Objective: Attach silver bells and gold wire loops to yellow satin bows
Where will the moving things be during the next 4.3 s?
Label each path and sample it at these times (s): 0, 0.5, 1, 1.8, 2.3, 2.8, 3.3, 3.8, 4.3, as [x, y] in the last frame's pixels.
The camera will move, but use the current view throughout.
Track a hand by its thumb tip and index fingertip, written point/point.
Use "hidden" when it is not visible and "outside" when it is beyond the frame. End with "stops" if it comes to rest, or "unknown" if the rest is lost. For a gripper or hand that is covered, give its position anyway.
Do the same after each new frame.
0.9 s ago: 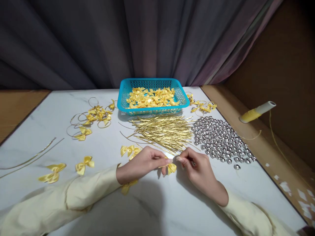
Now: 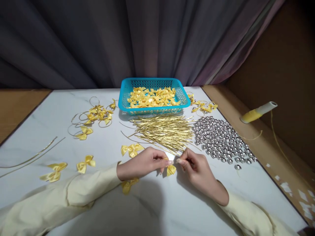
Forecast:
thin gold wire: [175, 159] [174, 160] [174, 159] [174, 161] [175, 160] [174, 160] [175, 158] [172, 165] [170, 170]
right hand: [179, 159]/[183, 167] [178, 160]/[183, 168] [177, 160]/[183, 168] [178, 162]/[184, 170] [178, 160]/[183, 170] [179, 161]/[183, 170] [179, 160]/[183, 173] [176, 166]/[183, 179] [175, 167]/[181, 181]

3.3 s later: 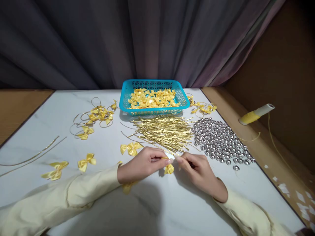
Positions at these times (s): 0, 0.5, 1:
thin gold wire: [174, 158] [171, 165] [169, 169]
left hand: [172, 161]/[166, 172] [172, 163]/[165, 174] [173, 165]/[160, 175]
right hand: [178, 159]/[182, 173] [176, 165]/[182, 179] [174, 167]/[180, 181]

